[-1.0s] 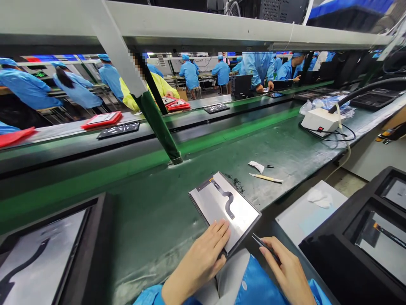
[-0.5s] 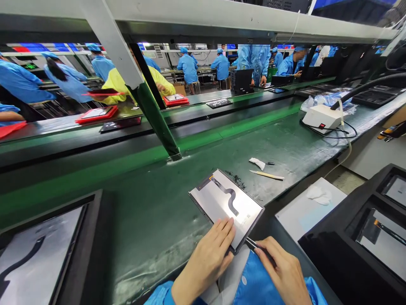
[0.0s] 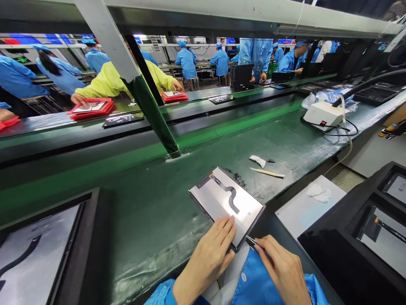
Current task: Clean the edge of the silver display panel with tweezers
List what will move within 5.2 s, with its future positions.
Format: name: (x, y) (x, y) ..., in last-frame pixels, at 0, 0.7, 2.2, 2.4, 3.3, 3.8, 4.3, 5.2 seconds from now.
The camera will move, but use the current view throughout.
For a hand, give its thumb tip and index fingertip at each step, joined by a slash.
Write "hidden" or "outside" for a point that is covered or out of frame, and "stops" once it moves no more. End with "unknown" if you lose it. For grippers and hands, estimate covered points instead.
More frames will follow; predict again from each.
metal tweezers: (255, 244) (255, 244) (258, 241) (259, 241) (270, 221) (280, 207) (289, 192) (305, 163)
right hand: (260, 246)/(253, 247) (259, 245)/(254, 251) (258, 237)/(258, 249) (260, 237)/(259, 249) (273, 220)/(270, 231) (282, 206)/(278, 216) (291, 192)/(286, 200) (303, 162)/(301, 169)

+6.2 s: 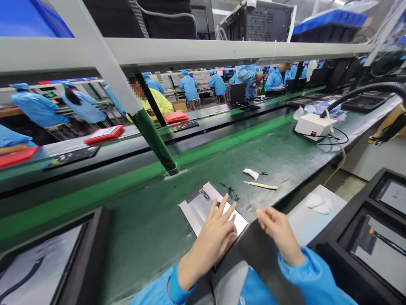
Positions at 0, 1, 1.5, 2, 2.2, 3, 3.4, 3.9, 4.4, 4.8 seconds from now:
metal tweezers: (259, 215) hidden hidden (241, 243) (243, 244) (255, 225) (264, 213) (271, 197) (276, 186) (277, 184)
left hand: (229, 227)/(233, 235) (235, 231)/(235, 230) (238, 232)/(235, 231) (236, 228)/(238, 227) (235, 250)/(232, 226) (227, 249)/(233, 230) stops

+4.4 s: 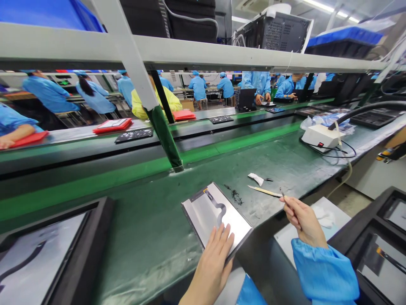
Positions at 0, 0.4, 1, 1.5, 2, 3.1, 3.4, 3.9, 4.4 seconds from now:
metal tweezers: (283, 194) (285, 191) (270, 195) (256, 202) (263, 206) (260, 243) (258, 241) stops
left hand: (227, 253)/(236, 233) (227, 252)/(236, 234) (236, 256)/(236, 234) (249, 200)/(248, 199) (231, 179)/(235, 183) (241, 239)/(245, 225) (237, 249)/(242, 228) stops
right hand: (283, 195)/(282, 203) (285, 191)/(283, 198) (270, 198)/(269, 203) (255, 203)/(253, 207) (259, 206)/(260, 206) (264, 245)/(256, 245) (262, 242)/(255, 242) (260, 241)/(254, 243) (260, 241)/(255, 246)

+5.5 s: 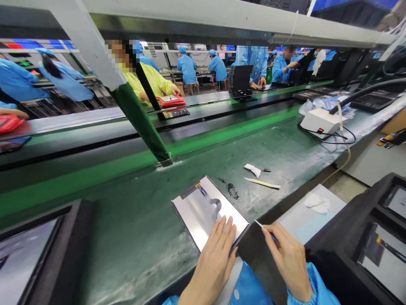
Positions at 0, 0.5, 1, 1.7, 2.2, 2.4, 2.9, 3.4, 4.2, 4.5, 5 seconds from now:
metal tweezers: (265, 229) (276, 216) (267, 222) (258, 231) (260, 231) (262, 230) (266, 224) (266, 224) (259, 213) (259, 204) (255, 181)
thin black adhesive strip: hidden hidden hidden hidden hidden hidden hidden (250, 224) (246, 216) (245, 209) (245, 193)
left hand: (231, 245)/(238, 225) (230, 245)/(238, 225) (231, 245)/(238, 225) (230, 245)/(239, 225) (230, 244)/(238, 226) (230, 245)/(237, 226) (230, 245)/(238, 225) (226, 249)/(234, 230) stops
right hand: (266, 229)/(261, 233) (278, 217)/(273, 218) (266, 221)/(263, 225) (260, 232)/(255, 233) (260, 229)/(257, 238) (262, 226)/(259, 237) (264, 220)/(261, 231) (261, 218)/(260, 230) (254, 209)/(255, 220) (254, 201)/(255, 211) (255, 179)/(255, 188)

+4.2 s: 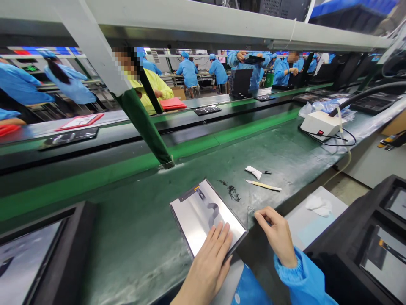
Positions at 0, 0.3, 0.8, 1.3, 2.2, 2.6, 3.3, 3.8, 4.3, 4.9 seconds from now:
metal tweezers: (260, 215) (260, 206) (256, 184) (256, 158) (248, 131) (244, 152) (242, 221) stops
thin black adhesive strip: (247, 219) (247, 211) (246, 196) (245, 175) (240, 154) (235, 167) (234, 215) hidden hidden hidden
left hand: (227, 253)/(236, 233) (226, 253)/(236, 233) (227, 253)/(236, 233) (226, 253)/(235, 233) (226, 253)/(234, 233) (232, 242)/(233, 235) (234, 208)/(235, 212) (231, 212)/(236, 216) (237, 211)/(240, 215) (236, 209)/(240, 214)
right hand: (256, 211)/(256, 222) (256, 203)/(256, 213) (257, 181)/(256, 190) (255, 156)/(253, 163) (248, 131)/(247, 136) (244, 150)/(244, 158) (242, 221)/(241, 230) stops

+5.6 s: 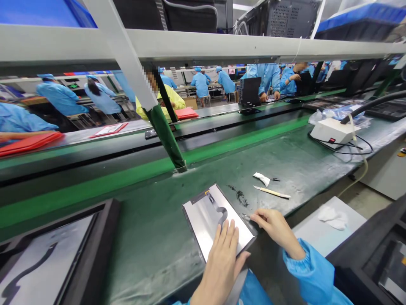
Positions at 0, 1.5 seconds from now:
metal tweezers: (251, 218) (237, 176)
right hand: (250, 212)/(255, 227) (236, 175)/(240, 184)

